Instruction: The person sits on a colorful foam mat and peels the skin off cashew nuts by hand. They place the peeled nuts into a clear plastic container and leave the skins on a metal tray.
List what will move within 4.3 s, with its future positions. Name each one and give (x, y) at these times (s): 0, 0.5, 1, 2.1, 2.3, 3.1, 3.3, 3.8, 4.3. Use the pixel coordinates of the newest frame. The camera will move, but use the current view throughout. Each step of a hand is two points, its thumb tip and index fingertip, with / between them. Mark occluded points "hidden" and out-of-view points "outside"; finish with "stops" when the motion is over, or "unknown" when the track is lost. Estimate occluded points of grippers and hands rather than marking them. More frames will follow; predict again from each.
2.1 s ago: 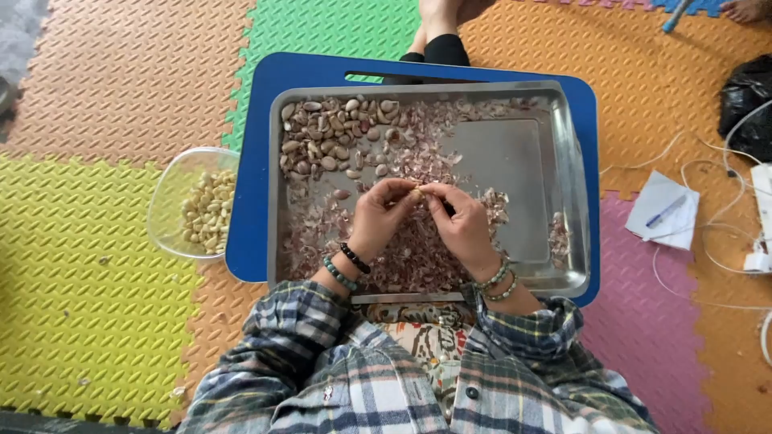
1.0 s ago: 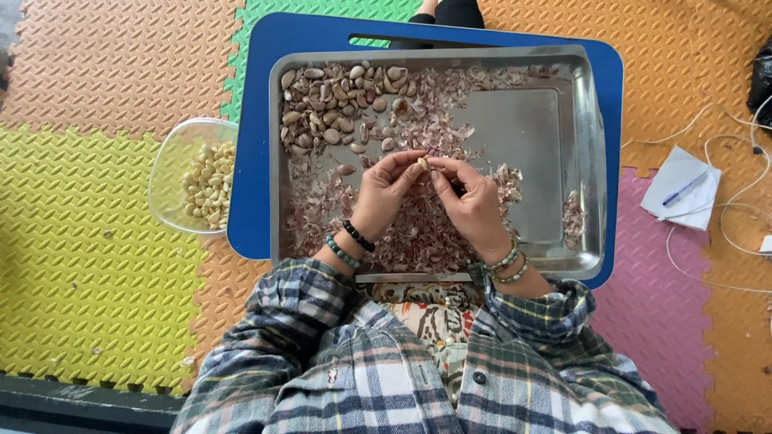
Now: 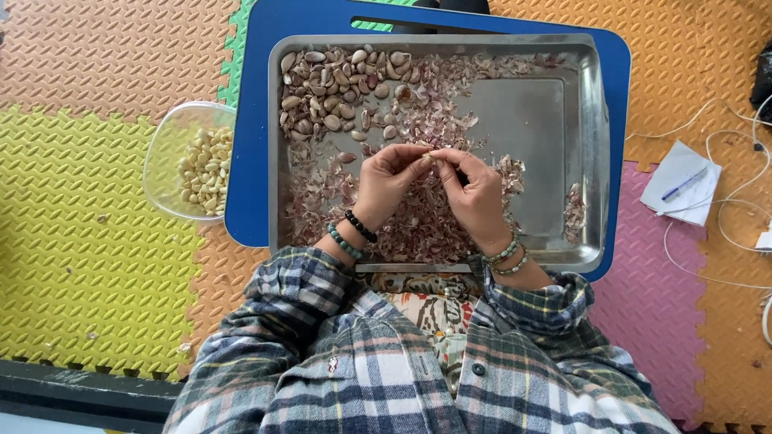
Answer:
right hand: (441, 159)/(432, 154) (453, 152)/(445, 146) (442, 158)/(436, 153) (439, 160)/(431, 154) (441, 159)/(432, 155) (450, 152)/(443, 141) (436, 160)/(431, 146) (439, 159)/(431, 149) (440, 161)/(432, 154)

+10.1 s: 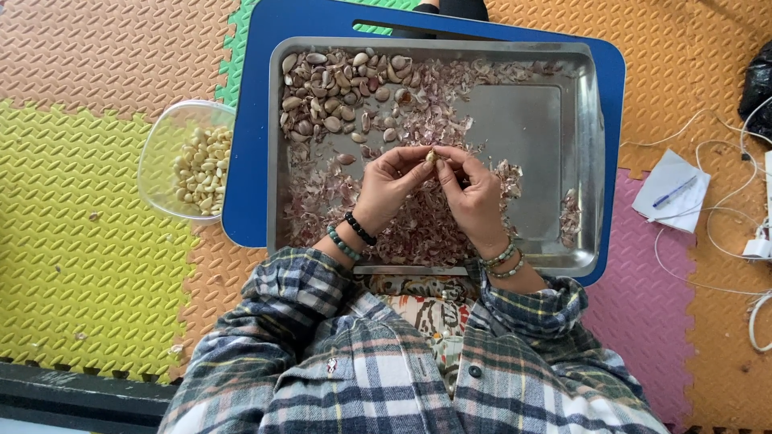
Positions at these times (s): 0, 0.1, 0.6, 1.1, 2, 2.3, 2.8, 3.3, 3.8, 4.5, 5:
left hand: (430, 161)/(429, 147) (431, 162)/(428, 148) (435, 162)/(432, 148) (424, 155)/(427, 144) (425, 158)/(422, 141) (433, 166)/(428, 145) (423, 168)/(418, 164) (420, 158)/(416, 143) (431, 164)/(421, 154) stops

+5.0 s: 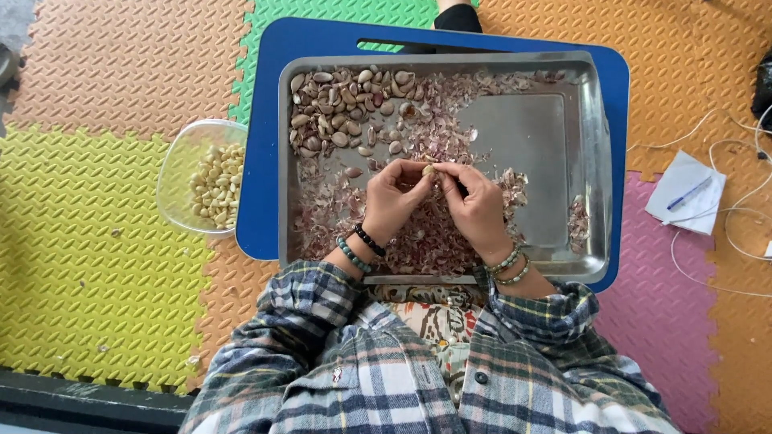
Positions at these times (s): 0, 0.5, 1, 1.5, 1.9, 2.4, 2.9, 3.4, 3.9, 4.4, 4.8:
right hand: (442, 174)/(434, 168) (455, 164)/(448, 160) (438, 174)/(430, 168) (444, 172)/(437, 170) (446, 167)/(438, 164) (439, 176)/(435, 165) (439, 175)/(433, 169) (444, 173)/(436, 170) (458, 163)/(451, 161) (439, 176)/(441, 160) (437, 173)/(433, 159)

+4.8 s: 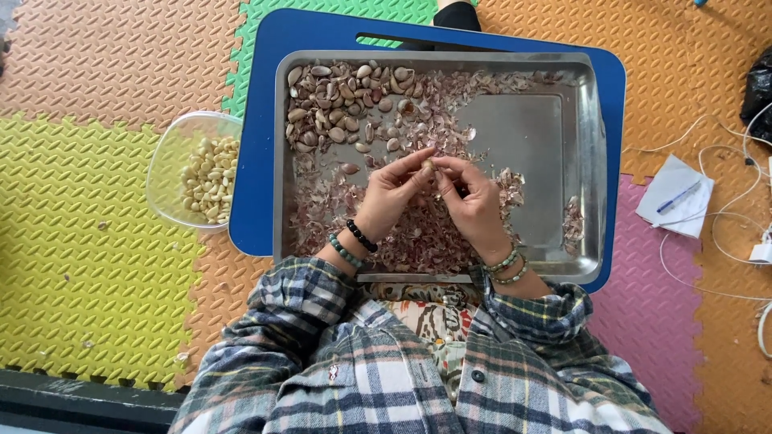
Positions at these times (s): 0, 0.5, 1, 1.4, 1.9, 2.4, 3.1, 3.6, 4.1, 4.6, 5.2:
right hand: (436, 170)/(432, 156) (441, 171)/(437, 161) (435, 173)/(429, 166) (444, 169)/(437, 165) (461, 160)/(454, 156) (442, 170)/(435, 164) (436, 173)/(433, 164) (438, 171)/(431, 166) (448, 163)/(442, 156) (438, 172)/(432, 165) (454, 160)/(449, 157)

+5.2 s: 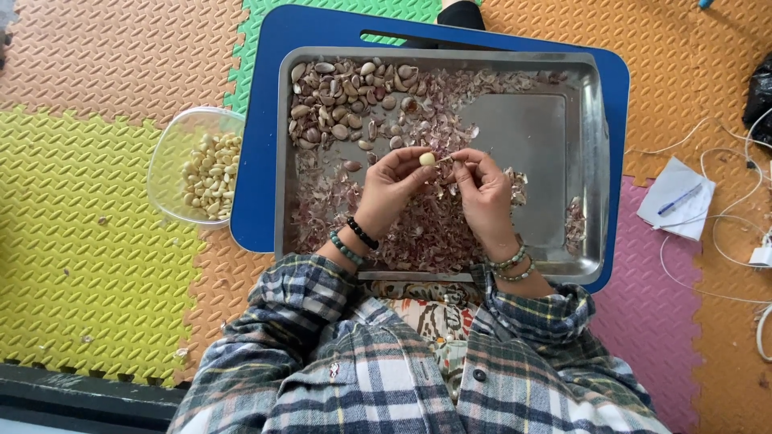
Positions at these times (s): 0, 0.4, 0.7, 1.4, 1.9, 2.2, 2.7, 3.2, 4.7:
small pale cashew nut: (427, 159) (424, 157) (428, 161) (429, 162) (430, 165) (433, 166) (438, 170) (433, 165) (392, 143)
left hand: (432, 168)/(427, 150) (426, 162)/(425, 149) (432, 165)/(429, 152) (432, 166)/(429, 153) (437, 170)/(430, 158) (439, 171)/(431, 159) (440, 177)/(436, 159) (438, 174)/(433, 156) (384, 141)/(395, 142)
right hand: (457, 160)/(452, 157) (445, 169)/(440, 156) (444, 171)/(441, 161) (443, 170)/(438, 161) (447, 169)/(440, 163) (451, 168)/(442, 162) (459, 162)/(451, 158) (448, 166)/(444, 159) (451, 168)/(445, 164)

